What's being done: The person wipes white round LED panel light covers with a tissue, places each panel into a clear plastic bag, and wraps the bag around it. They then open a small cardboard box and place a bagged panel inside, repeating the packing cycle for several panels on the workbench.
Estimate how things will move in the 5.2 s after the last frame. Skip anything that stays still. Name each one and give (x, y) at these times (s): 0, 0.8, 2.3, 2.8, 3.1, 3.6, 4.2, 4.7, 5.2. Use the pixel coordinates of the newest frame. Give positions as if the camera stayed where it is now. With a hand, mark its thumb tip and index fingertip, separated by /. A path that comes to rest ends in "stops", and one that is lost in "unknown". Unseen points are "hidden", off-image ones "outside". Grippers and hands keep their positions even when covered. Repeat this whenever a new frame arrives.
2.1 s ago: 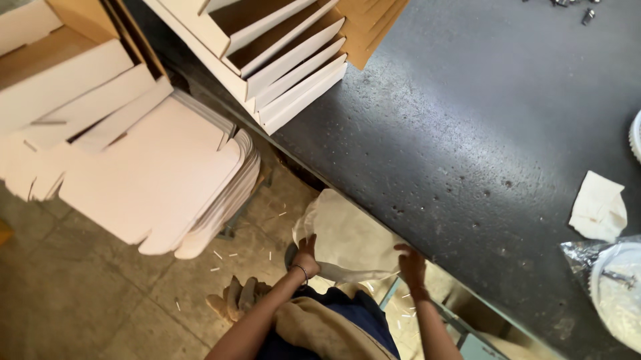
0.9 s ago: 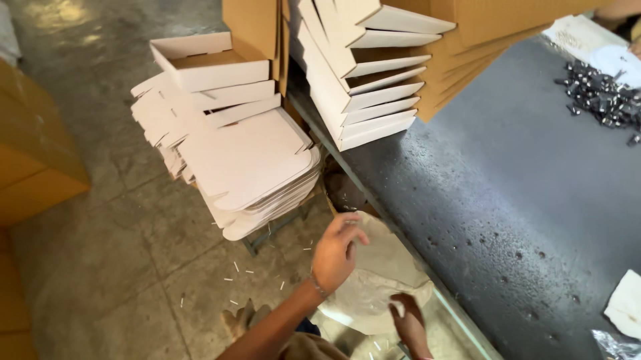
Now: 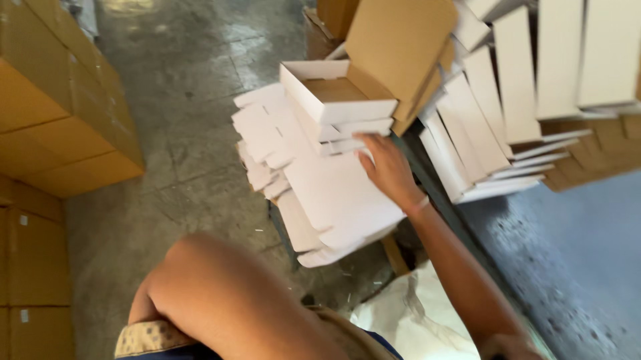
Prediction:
white cardboard box: (346, 88) (310, 114) (598, 318) (603, 323) (606, 324) outside outside outside (640, 355)
bagged round LED panel: hidden hidden outside outside outside outside (624, 344) (624, 344) hidden
left hand: (430, 358)/(442, 350) (313, 202)/(308, 194) (552, 355)/(558, 358) (553, 352)/(563, 359) (553, 355)/outside (574, 308)/(581, 288) (589, 302)/(585, 267) outside (596, 295)/(608, 302)
right hand: (360, 158)/(357, 141) (336, 199)/(323, 187) outside outside outside outside outside outside outside

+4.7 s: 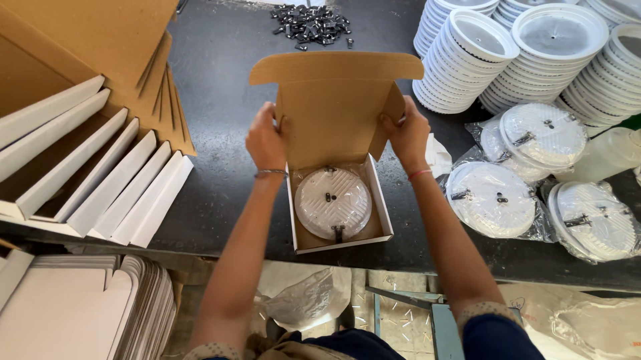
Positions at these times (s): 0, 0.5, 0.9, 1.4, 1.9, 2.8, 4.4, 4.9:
white cardboard box: (337, 185) (342, 199) (335, 205) (332, 153) (334, 146) (333, 145) (273, 131) (273, 131)
left hand: (288, 115)/(274, 102) (285, 199)/(295, 195) (304, 261)/(301, 222) (293, 148)/(257, 108) (277, 99)/(277, 100) (281, 103)/(277, 107) outside outside
right hand: (384, 115)/(394, 99) (403, 194)/(389, 187) (383, 249)/(381, 209) (392, 142)/(403, 115) (403, 109)/(399, 102) (401, 116)/(397, 97) (326, 173)/(327, 162) (308, 247)/(304, 242)

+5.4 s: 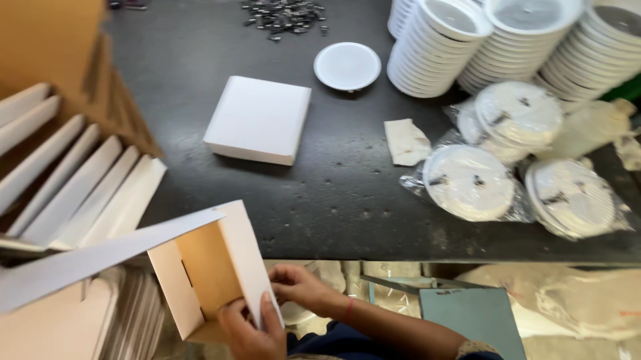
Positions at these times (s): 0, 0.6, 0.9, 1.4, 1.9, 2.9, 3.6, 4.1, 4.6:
white cardboard box: (212, 272) (306, 206) (328, 195) (330, 195) (330, 193) (339, 182) (336, 184) (338, 211) (341, 207)
bagged round LED panel: (469, 182) (469, 182) (471, 181) (464, 179) (336, 194) (334, 201) (334, 201) hidden hidden
left hand: (267, 297)/(249, 300) (358, 234)/(348, 218) (374, 219)/(360, 194) (296, 229)/(276, 213) (283, 224)/(273, 205) (289, 199)/(270, 178) (294, 143)/(280, 109) (294, 253)/(296, 224) (303, 257)/(294, 217)
right hand: (267, 284)/(259, 285) (433, 220)/(447, 201) (428, 190)/(444, 171) (438, 206)/(448, 187) (366, 218)/(353, 190) (375, 187)/(374, 179) (389, 149)/(399, 115) (391, 249)/(383, 217) (395, 251)/(393, 216)

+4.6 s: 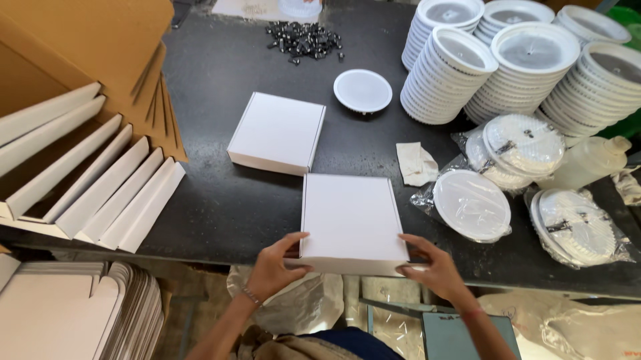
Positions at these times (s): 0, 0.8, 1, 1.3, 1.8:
white cardboard box: (352, 222) (359, 211) (359, 214) (362, 214) (370, 173)
left hand: (312, 268)/(306, 228) (313, 252)/(312, 221) (308, 257)/(312, 236) (314, 248)/(312, 221) (325, 149)/(316, 137)
right hand: (402, 269)/(401, 234) (403, 260)/(401, 236) (400, 271)/(401, 248) (411, 260)/(411, 240) (435, 163)/(441, 150)

